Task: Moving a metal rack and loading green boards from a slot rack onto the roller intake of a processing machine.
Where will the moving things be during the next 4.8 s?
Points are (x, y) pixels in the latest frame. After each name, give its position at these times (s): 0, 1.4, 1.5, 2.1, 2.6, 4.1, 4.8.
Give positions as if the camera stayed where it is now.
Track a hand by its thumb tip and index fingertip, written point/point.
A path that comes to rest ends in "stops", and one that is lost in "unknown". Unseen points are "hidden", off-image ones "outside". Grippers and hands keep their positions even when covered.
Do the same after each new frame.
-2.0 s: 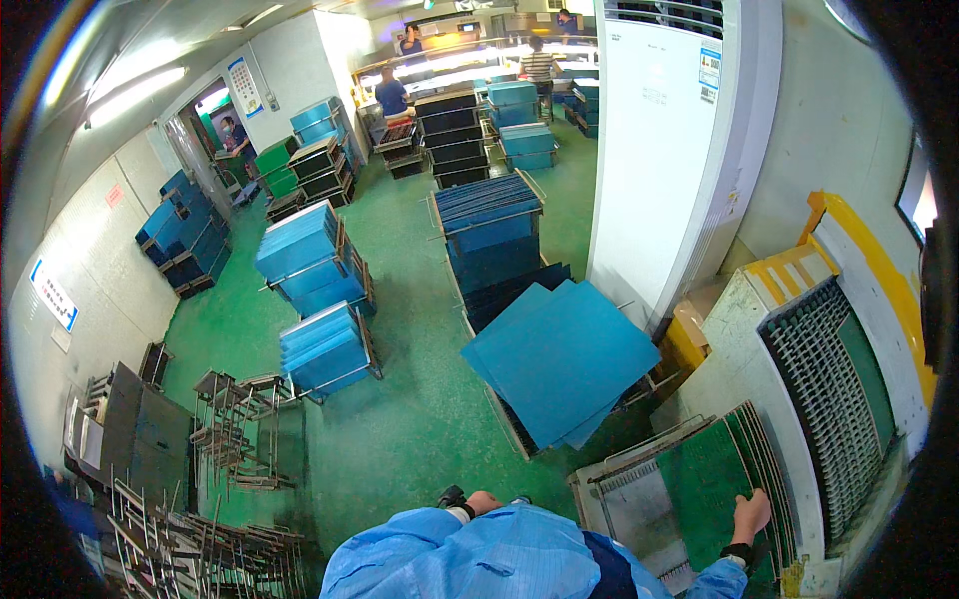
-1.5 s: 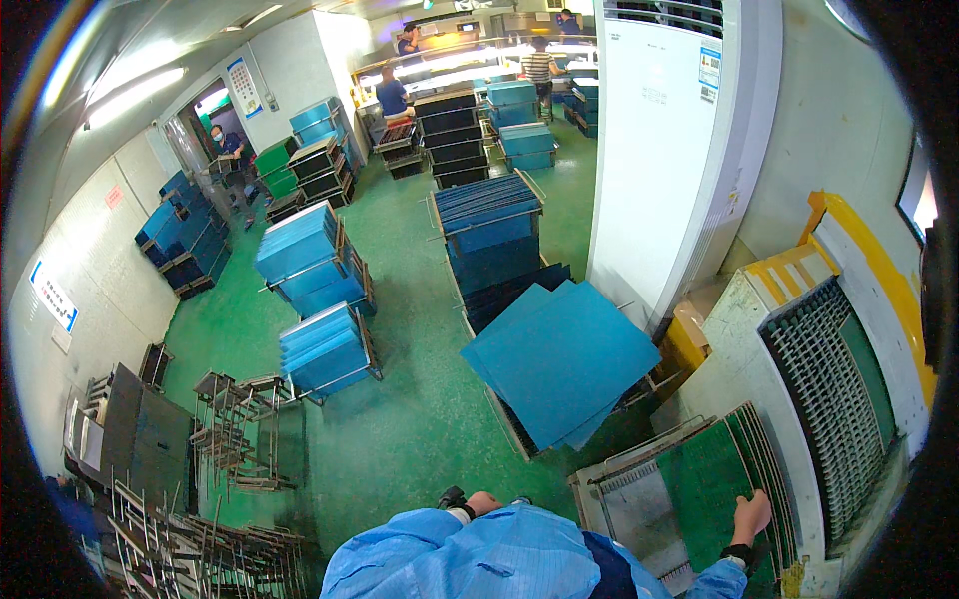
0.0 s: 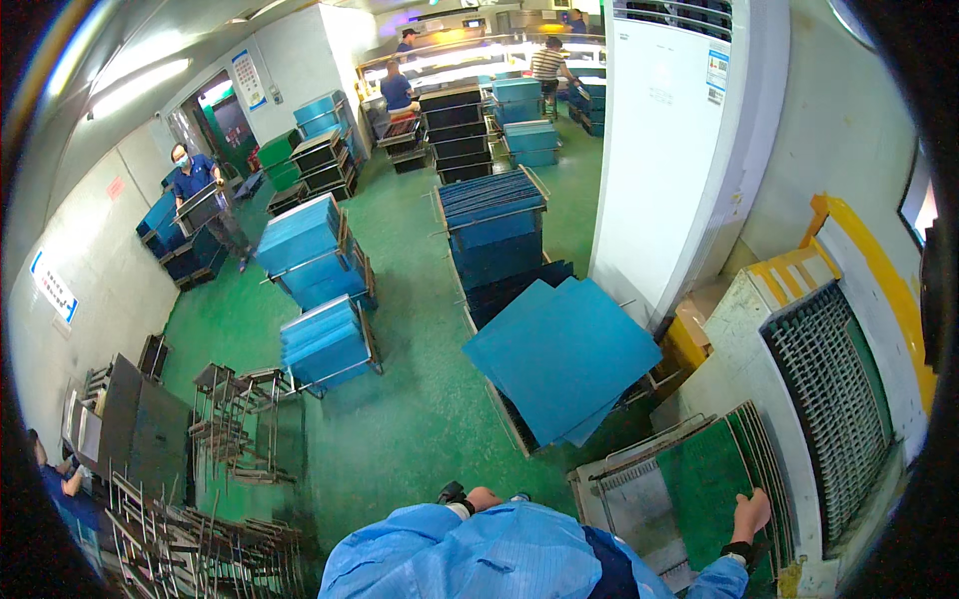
green circuit board: (706, 487) (819, 434) (818, 434) (847, 409) (849, 405) (853, 394) (853, 394)
right hand: (741, 501)/(755, 496) (805, 507)/(808, 507) (810, 505)/(808, 508) (830, 462)/(823, 462) (822, 450)/(834, 442) (752, 492)/(764, 484) (747, 504)/(760, 497)

